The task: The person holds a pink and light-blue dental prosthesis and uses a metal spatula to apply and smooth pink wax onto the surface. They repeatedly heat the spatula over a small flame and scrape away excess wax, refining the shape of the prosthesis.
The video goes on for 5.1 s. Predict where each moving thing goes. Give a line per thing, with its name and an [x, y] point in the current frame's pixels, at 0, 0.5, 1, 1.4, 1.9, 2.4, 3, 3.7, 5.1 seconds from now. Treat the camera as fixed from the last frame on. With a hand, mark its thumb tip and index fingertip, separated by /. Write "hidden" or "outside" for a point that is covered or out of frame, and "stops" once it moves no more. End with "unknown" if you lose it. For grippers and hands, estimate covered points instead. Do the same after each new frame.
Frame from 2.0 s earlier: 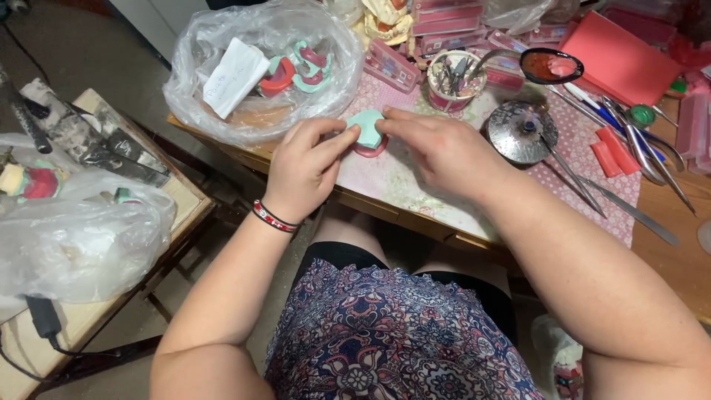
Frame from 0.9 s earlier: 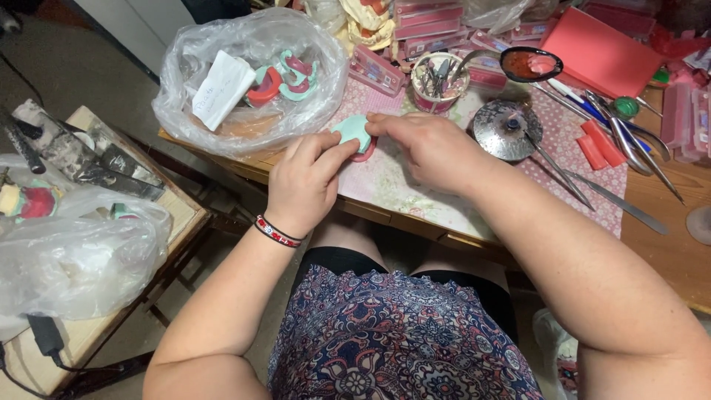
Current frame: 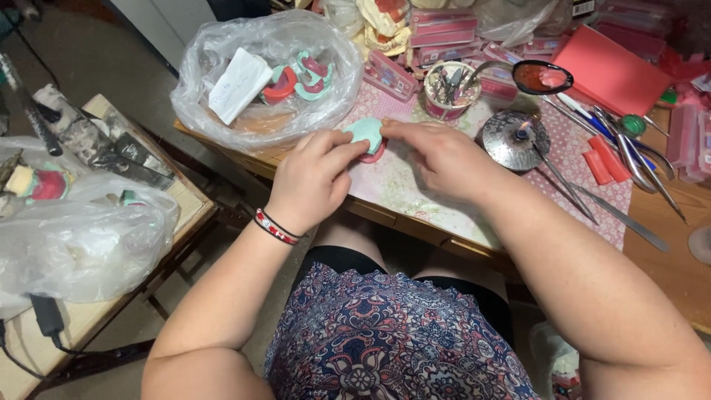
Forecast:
light-blue dental model with pink wax rim: [366, 139] [363, 143] [367, 147] [368, 137] [394, 164] [414, 167] [373, 173] [537, 153] [541, 167]
thin metal wax spatula: [563, 182] [563, 182] [563, 182] [563, 182] [563, 182] [563, 182] [617, 184] [667, 185] [660, 191]
left hand: [342, 164]/[365, 147] [376, 160]/[371, 118] [375, 165]/[374, 124] [334, 137]/[357, 106] [380, 175]/[390, 127] [424, 215]/[402, 127] [392, 192]/[377, 153] [535, 180]/[558, 132] [536, 192]/[560, 150]
right hand: [415, 156]/[385, 130] [403, 153]/[381, 115] [403, 156]/[384, 117] [381, 184]/[389, 125] [417, 179]/[419, 153] [431, 198]/[435, 164] [550, 197]/[558, 188] [638, 191]/[633, 185] [664, 207]/[637, 189]

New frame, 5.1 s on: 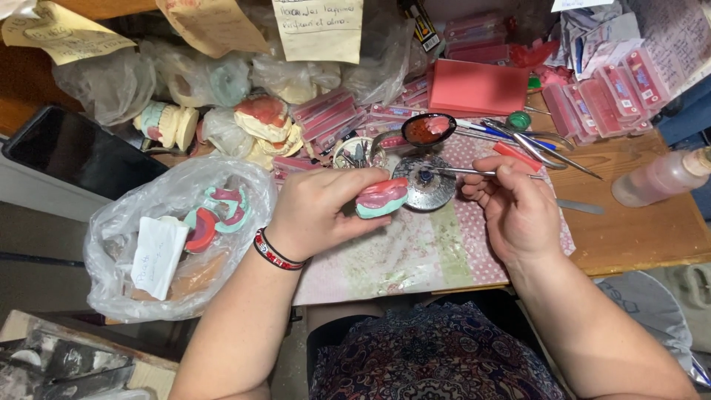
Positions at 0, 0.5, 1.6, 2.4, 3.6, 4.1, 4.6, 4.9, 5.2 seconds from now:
light-blue dental model with pink wax rim: [381, 198] [381, 194] [382, 212] [382, 216] [377, 215] [374, 216] stops
thin metal wax spatula: [480, 172] [478, 170] [489, 144] [438, 205] [453, 191] [447, 197] [456, 193] stops
left hand: [390, 219]/[386, 178] [391, 212]/[386, 176] [389, 221]/[380, 194] [391, 229]/[381, 198] [379, 226]/[376, 196] [382, 225]/[374, 195] stops
right hand: [504, 171]/[480, 163] [502, 170]/[478, 162] [509, 140]/[500, 138] [465, 206]/[454, 202] [483, 185]/[464, 184] [475, 194]/[460, 192] [486, 192]/[470, 187] [488, 191]/[475, 185] [491, 187]/[477, 183]

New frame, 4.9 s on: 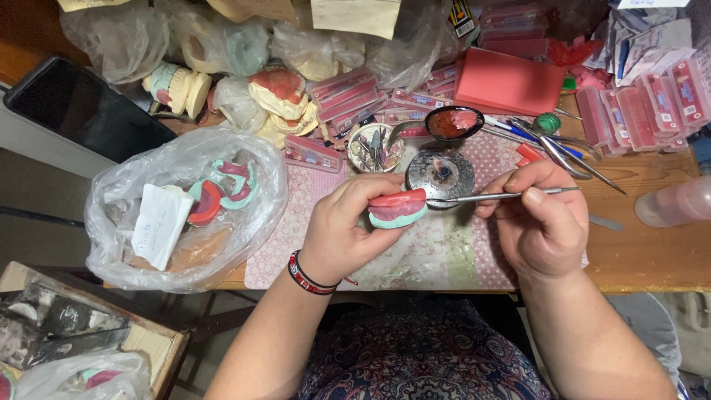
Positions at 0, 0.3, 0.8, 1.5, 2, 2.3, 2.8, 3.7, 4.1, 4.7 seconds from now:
thin metal wax spatula: [500, 196] [501, 193] [503, 200] [521, 149] [482, 202] [487, 204] [472, 198] [526, 146] [515, 166] [460, 210]
right hand: [528, 197]/[513, 189] [532, 194]/[515, 187] [528, 202]/[512, 196] [538, 143]/[517, 139] [508, 199]/[486, 195] [509, 204]/[488, 198] [500, 194]/[476, 191] [546, 140]/[524, 136] [543, 160]/[516, 159] [478, 217]/[461, 208]

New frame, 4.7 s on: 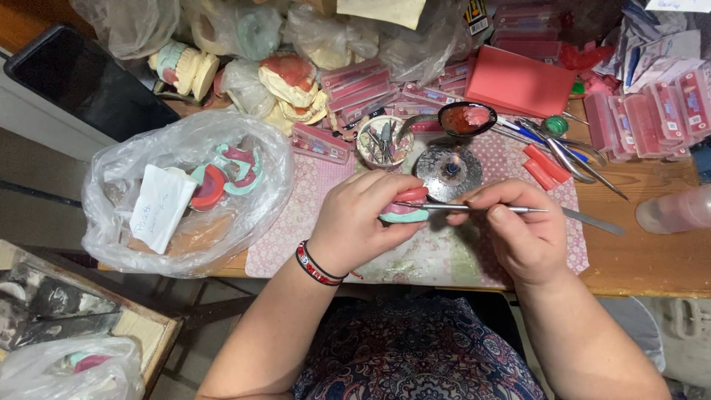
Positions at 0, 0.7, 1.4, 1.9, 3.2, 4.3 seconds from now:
thin metal wax spatula: [471, 207] [499, 188] [535, 151] [483, 201] [493, 191] [496, 189]
left hand: [423, 222]/[423, 184] [428, 229]/[413, 190] [420, 215]/[406, 180] [421, 229]/[419, 187] [422, 231]/[421, 190] [423, 227]/[421, 192]
right hand: [490, 214]/[472, 206] [535, 180]/[507, 179] [553, 146]/[531, 141] [509, 195]/[489, 194] [525, 186]/[496, 184] [525, 172]/[502, 178]

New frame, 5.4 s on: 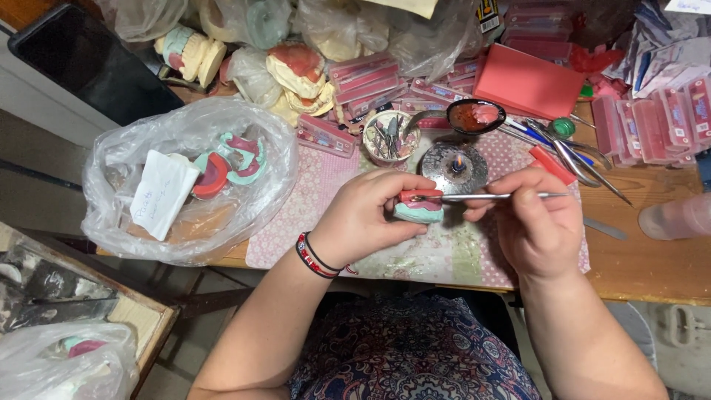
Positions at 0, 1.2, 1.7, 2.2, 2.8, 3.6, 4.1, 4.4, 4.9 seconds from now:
light-blue dental model with pink wax rim: [418, 206] [419, 205] [418, 204] [431, 231] [432, 201] [420, 185] [425, 187] [428, 194] [421, 188]
thin metal wax spatula: [491, 197] [502, 196] [525, 186] [476, 206] [472, 198] [559, 140] [536, 169] [500, 200] [552, 148]
left hand: [423, 231]/[431, 187] [435, 228]/[437, 186] [428, 229]/[421, 191] [436, 247]/[438, 211] [434, 240]/[438, 159] [428, 208]/[415, 146] [414, 195]/[427, 153] [419, 197]/[441, 161] [413, 199]/[429, 151]
right hand: [517, 188]/[496, 189] [538, 185]/[508, 186] [566, 179]/[534, 176] [440, 238]/[456, 212] [441, 223]/[444, 215] [570, 132]/[560, 133] [566, 162]/[547, 162] [505, 197]/[490, 195] [580, 142]/[556, 140]

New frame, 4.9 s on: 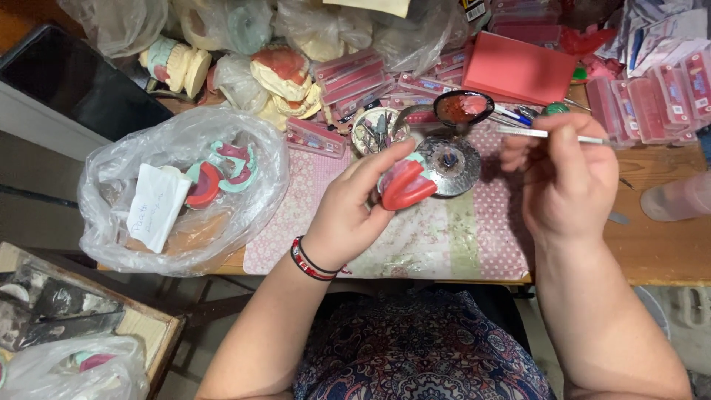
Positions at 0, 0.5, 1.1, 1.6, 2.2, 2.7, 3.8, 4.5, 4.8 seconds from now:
thin metal wax spatula: [535, 133] [537, 133] [495, 175] [545, 122] [492, 170] [502, 165] stops
left hand: [399, 193]/[411, 145] [395, 193]/[412, 146] [392, 199]/[421, 156] [401, 195]/[407, 146] [403, 195]/[419, 156] [404, 194]/[418, 158] [382, 202]/[419, 159] [401, 196]/[414, 156] [403, 197]/[412, 155]
right hand: [563, 124]/[540, 125] [557, 120]/[534, 124] [500, 169]/[488, 169] [554, 108]/[536, 113] [499, 159]/[486, 165] [513, 155]/[501, 159] [505, 156]/[490, 162] [515, 148]/[499, 155] [515, 148]/[495, 157]

